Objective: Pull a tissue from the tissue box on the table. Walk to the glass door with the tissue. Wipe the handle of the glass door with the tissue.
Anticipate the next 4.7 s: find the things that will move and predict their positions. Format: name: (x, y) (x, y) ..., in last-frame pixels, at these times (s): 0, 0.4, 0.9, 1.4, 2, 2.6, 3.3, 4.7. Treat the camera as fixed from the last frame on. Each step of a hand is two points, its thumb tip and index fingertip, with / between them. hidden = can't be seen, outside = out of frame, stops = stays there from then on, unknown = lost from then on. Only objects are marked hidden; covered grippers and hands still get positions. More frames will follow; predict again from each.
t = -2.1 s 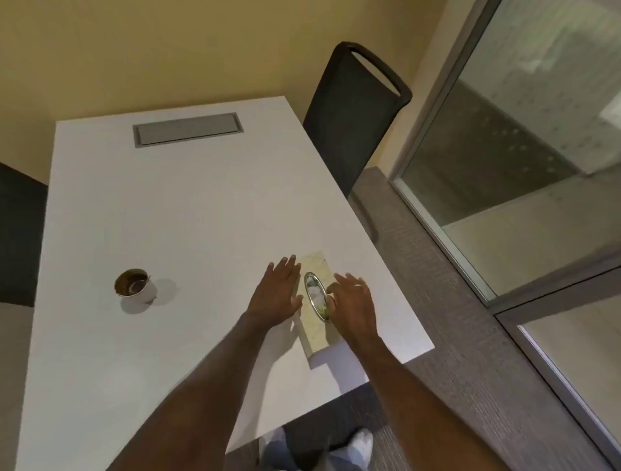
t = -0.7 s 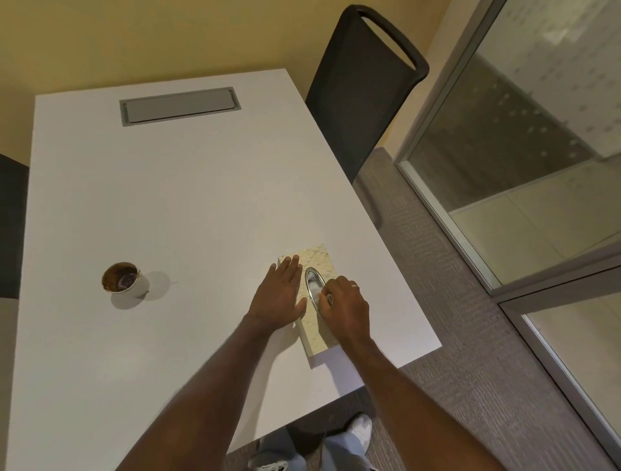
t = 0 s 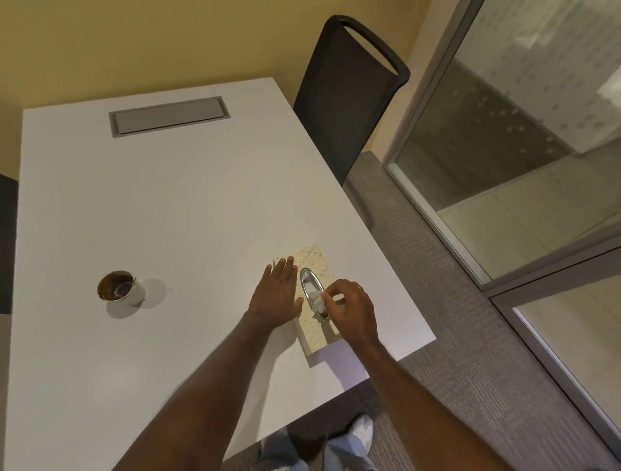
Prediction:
white paper tissue: (316, 300) (317, 301) (358, 283) (528, 283) outside outside outside outside
left hand: (301, 297)/(294, 264) (301, 296)/(294, 264) (328, 253)/(332, 242) (526, 253)/(527, 256) outside outside outside outside
right hand: (324, 295)/(328, 296) (326, 293)/(329, 295) (371, 271)/(369, 277) (547, 287)/(541, 292) outside outside outside outside

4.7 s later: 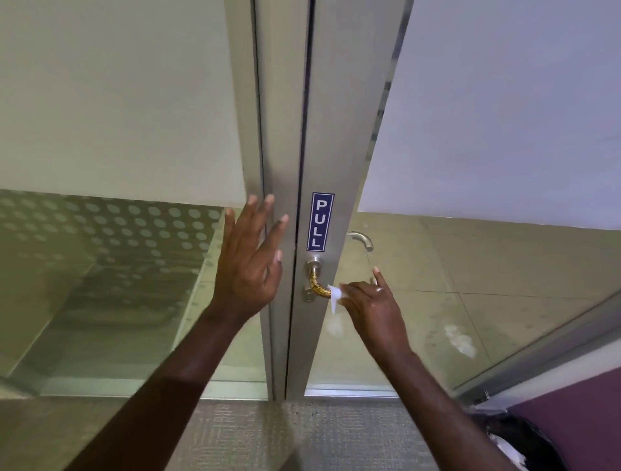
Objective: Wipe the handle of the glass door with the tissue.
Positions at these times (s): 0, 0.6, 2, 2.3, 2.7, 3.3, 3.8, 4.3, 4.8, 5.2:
white paper tissue: (336, 295) (307, 278) (303, 282) (311, 288) (312, 291) (305, 283) (315, 295) (365, 290) (373, 275) (366, 291)
left hand: (274, 246)/(278, 213) (288, 252)/(288, 212) (283, 275)/(289, 238) (286, 303)/(295, 265) (281, 308)/(291, 272) (283, 302)/(283, 304) (289, 303)/(289, 306) (294, 312)/(292, 315) (298, 317)/(297, 320) (294, 324)/(292, 327)
right hand: (350, 301)/(343, 290) (316, 291)/(309, 296) (311, 295)/(317, 296) (323, 302)/(323, 302) (328, 301)/(330, 298) (316, 299)/(325, 294) (331, 309)/(330, 297) (375, 287)/(363, 283) (369, 282)/(369, 279) (366, 277)/(366, 287)

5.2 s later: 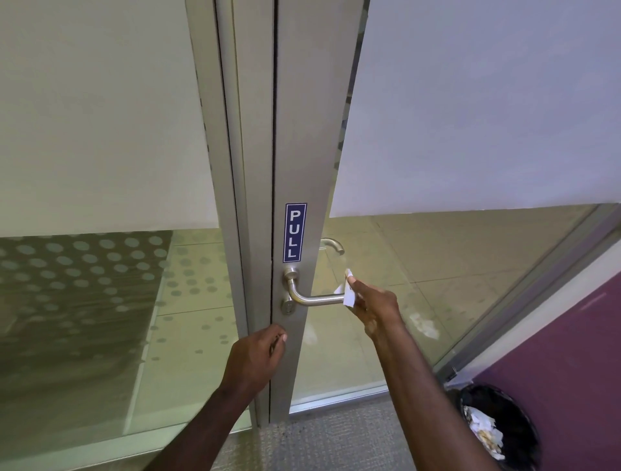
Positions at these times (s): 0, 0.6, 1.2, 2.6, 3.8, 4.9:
white paper tissue: (347, 292) (345, 289) (343, 291) (299, 311) (319, 301) (290, 290)
left hand: (281, 338)/(279, 342) (273, 344)/(272, 348) (277, 348)/(276, 352) (284, 298)/(294, 296) (274, 324)/(272, 332) (245, 362)/(243, 368)
right hand: (345, 278)/(347, 288) (353, 280)/(345, 280) (352, 282)/(345, 283) (308, 309)/(304, 299) (329, 304)/(327, 301) (288, 277)/(301, 291)

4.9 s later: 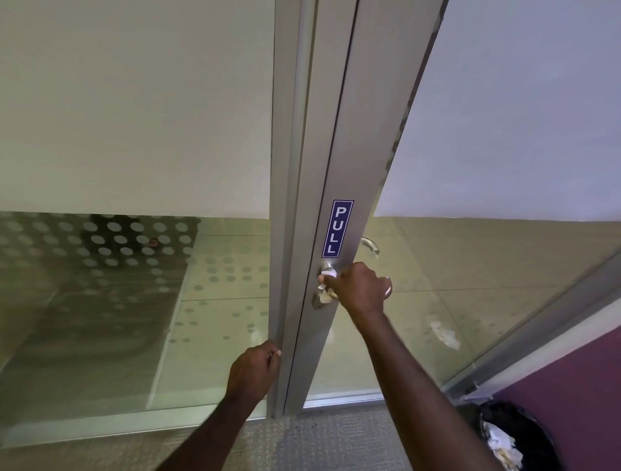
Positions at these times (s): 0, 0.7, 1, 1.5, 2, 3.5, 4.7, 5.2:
white paper tissue: (327, 285) (323, 276) (326, 278) (325, 267) (324, 280) (383, 280) (377, 293) (399, 289)
left hand: (276, 351)/(274, 357) (274, 356)/(271, 362) (273, 355)/(272, 361) (270, 352)/(262, 362) (258, 359)/(252, 375) (328, 327)/(330, 328) (308, 358)/(309, 317) (305, 353)/(309, 314)
right hand: (326, 272)/(338, 287) (323, 291)/(334, 292) (318, 277)/(335, 292) (328, 276)/(331, 283) (324, 286)/(333, 281) (395, 283)/(387, 276) (379, 295)/(373, 286) (398, 298)/(398, 294)

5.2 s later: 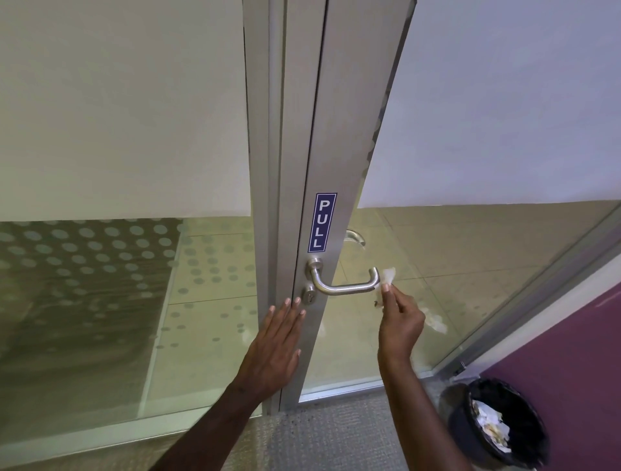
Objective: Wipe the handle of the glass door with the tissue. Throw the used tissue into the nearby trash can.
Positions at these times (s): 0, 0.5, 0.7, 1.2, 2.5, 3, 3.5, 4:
white paper tissue: (386, 279) (320, 278) (315, 274) (310, 272) (370, 275) (354, 287) (315, 294) (472, 316)
left hand: (296, 350)/(299, 310) (298, 344)/(300, 305) (297, 345)/(299, 305) (300, 348)/(300, 310) (313, 348)/(317, 309) (309, 352)/(311, 313) (312, 366)/(315, 331) (405, 360)/(416, 332)
right hand: (386, 288)/(386, 284) (341, 299)/(325, 281) (329, 283)/(329, 291) (310, 278)/(324, 275) (387, 276)/(370, 268) (342, 302)/(336, 290) (312, 305)/(301, 294) (465, 324)/(459, 312)

